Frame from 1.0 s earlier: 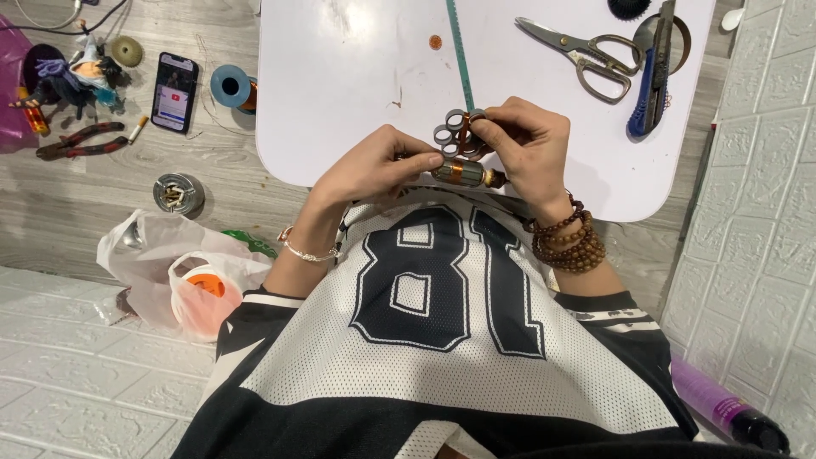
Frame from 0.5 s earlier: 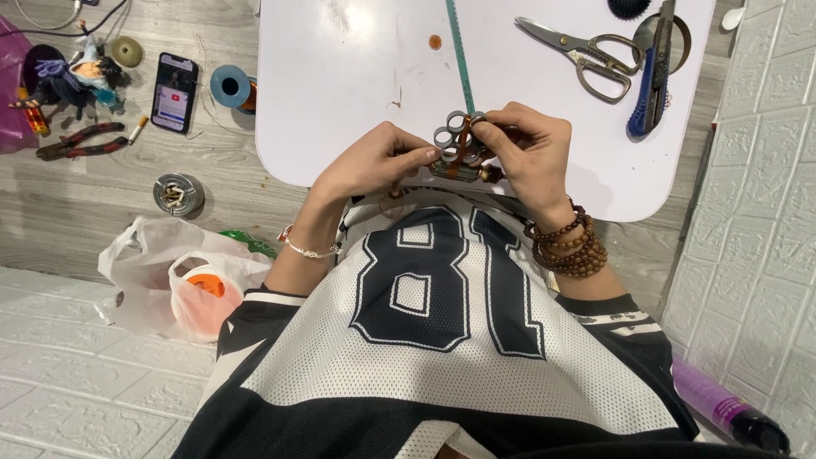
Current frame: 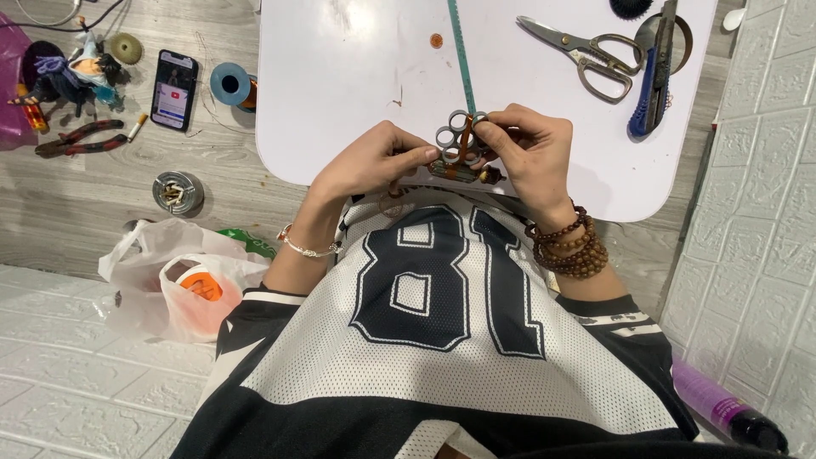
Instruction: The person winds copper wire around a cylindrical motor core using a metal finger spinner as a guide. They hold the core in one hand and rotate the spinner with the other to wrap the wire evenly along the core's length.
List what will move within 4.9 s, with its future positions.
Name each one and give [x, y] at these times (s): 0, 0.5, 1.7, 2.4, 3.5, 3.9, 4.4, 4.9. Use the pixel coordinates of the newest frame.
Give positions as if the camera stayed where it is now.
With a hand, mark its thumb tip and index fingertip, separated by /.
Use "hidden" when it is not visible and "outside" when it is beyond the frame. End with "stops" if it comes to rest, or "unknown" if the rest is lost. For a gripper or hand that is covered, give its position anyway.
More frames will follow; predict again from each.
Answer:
cylindrical motor core with copper band: [460, 172] [460, 177] [452, 158] [458, 120] [466, 171] [464, 172] [461, 172] [463, 182]
left hand: [433, 154]/[439, 170] [432, 159]/[443, 169] [430, 141]/[436, 159] [416, 110]/[435, 118] [427, 149]/[447, 159] [430, 145]/[432, 179] [428, 145]/[431, 179] [432, 155]/[441, 183]
right hand: [480, 121]/[478, 123] [477, 123]/[473, 123] [479, 129]/[476, 134] [475, 140]/[473, 138] [477, 136]/[480, 134] [469, 142]/[471, 137] stops

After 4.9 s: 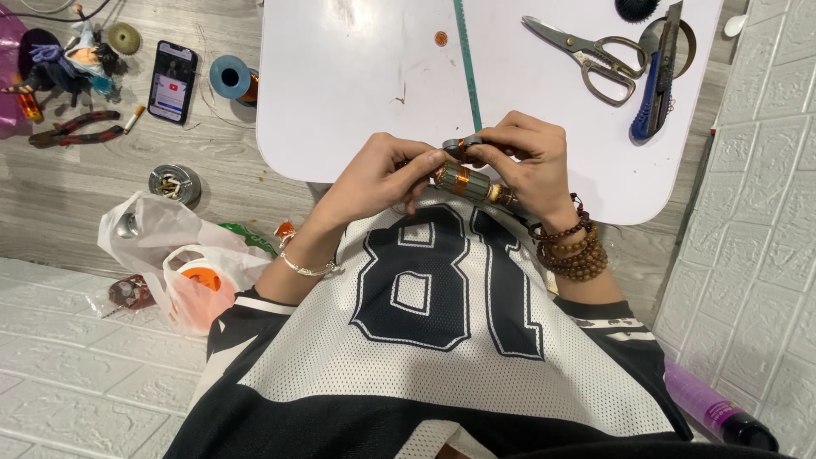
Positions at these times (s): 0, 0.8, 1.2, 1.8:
cylindrical motor core with copper band: [467, 182] [470, 171] [471, 158] [466, 162]
metal ring finger spinner: [462, 145] [470, 135] [473, 140] [482, 140]
left hand: [437, 155]/[445, 182] [443, 166]/[448, 169] [435, 156]/[444, 151] [435, 156]/[445, 174]
right hand: [472, 144]/[472, 137] [488, 125]/[489, 121] [494, 134]/[493, 130] [500, 131]/[500, 130]

